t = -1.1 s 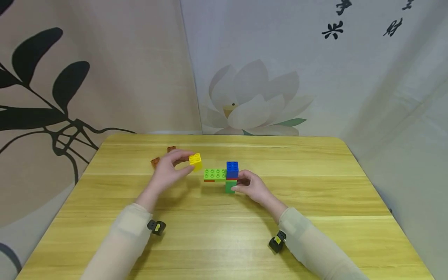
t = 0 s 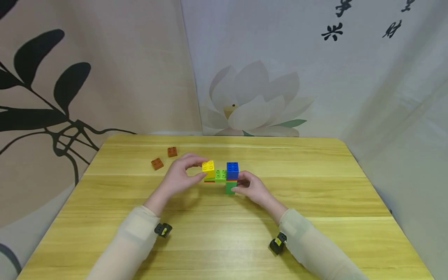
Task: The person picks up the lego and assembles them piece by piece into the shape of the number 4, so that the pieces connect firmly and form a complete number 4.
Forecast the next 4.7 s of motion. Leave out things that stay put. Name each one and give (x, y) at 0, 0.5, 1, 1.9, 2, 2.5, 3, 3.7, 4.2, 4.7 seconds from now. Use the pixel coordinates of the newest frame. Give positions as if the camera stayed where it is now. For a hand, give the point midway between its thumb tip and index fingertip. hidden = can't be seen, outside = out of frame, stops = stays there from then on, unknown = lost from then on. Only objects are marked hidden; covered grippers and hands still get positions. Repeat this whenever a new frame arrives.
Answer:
right hand: (228, 183) (228, 183) (226, 181) (223, 173) (223, 173) (223, 174) (222, 174) (222, 174) (223, 181) (221, 174)

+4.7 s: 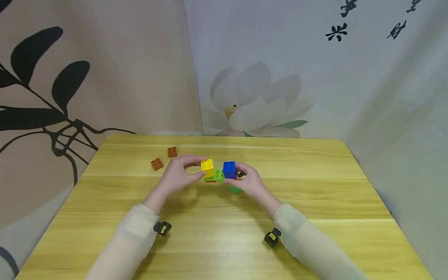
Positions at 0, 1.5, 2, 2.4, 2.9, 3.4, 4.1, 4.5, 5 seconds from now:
yellow lego brick: (208, 167) (217, 168) stops
green, red and blue lego assembly: (226, 177) (234, 177) stops
left hand: (203, 166) (213, 166) stops

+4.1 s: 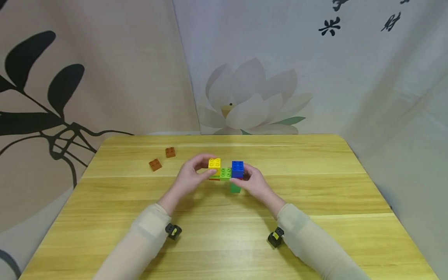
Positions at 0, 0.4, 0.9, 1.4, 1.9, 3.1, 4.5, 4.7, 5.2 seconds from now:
left hand: (211, 164) (211, 164) (211, 164) (211, 164) (210, 164) (211, 166) (210, 164) (204, 163) (169, 156)

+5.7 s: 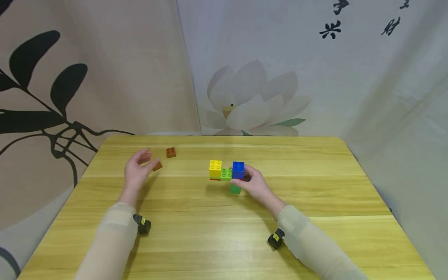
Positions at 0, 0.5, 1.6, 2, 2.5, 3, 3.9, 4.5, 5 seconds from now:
brown lego brick: (158, 166) (158, 166) (157, 165) (159, 167) (182, 156) (214, 150) (241, 164) stops
left hand: (150, 154) (151, 159) (153, 165) (156, 165) (177, 155) (211, 150) (238, 163) stops

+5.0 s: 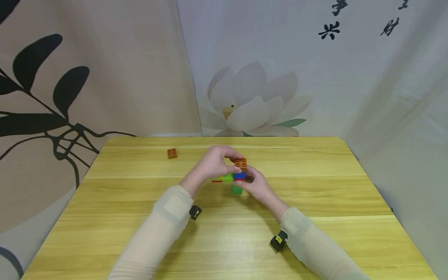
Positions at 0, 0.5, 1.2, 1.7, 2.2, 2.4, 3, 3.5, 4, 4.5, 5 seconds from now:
brown lego brick: (172, 153) (172, 153) (172, 153) (172, 153) (172, 153) (171, 154) (175, 159) (177, 163) (182, 162) (197, 157) (210, 159)
left hand: (238, 165) (237, 163) (192, 146) (170, 145) (169, 149) (171, 151) (173, 159) (175, 162) (180, 162) (195, 156) (209, 159)

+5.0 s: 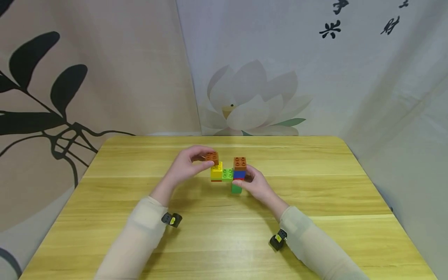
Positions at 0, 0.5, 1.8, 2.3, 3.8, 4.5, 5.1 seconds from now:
left hand: (210, 158) (215, 162) (216, 164) (215, 167) (211, 160) (210, 163) unknown

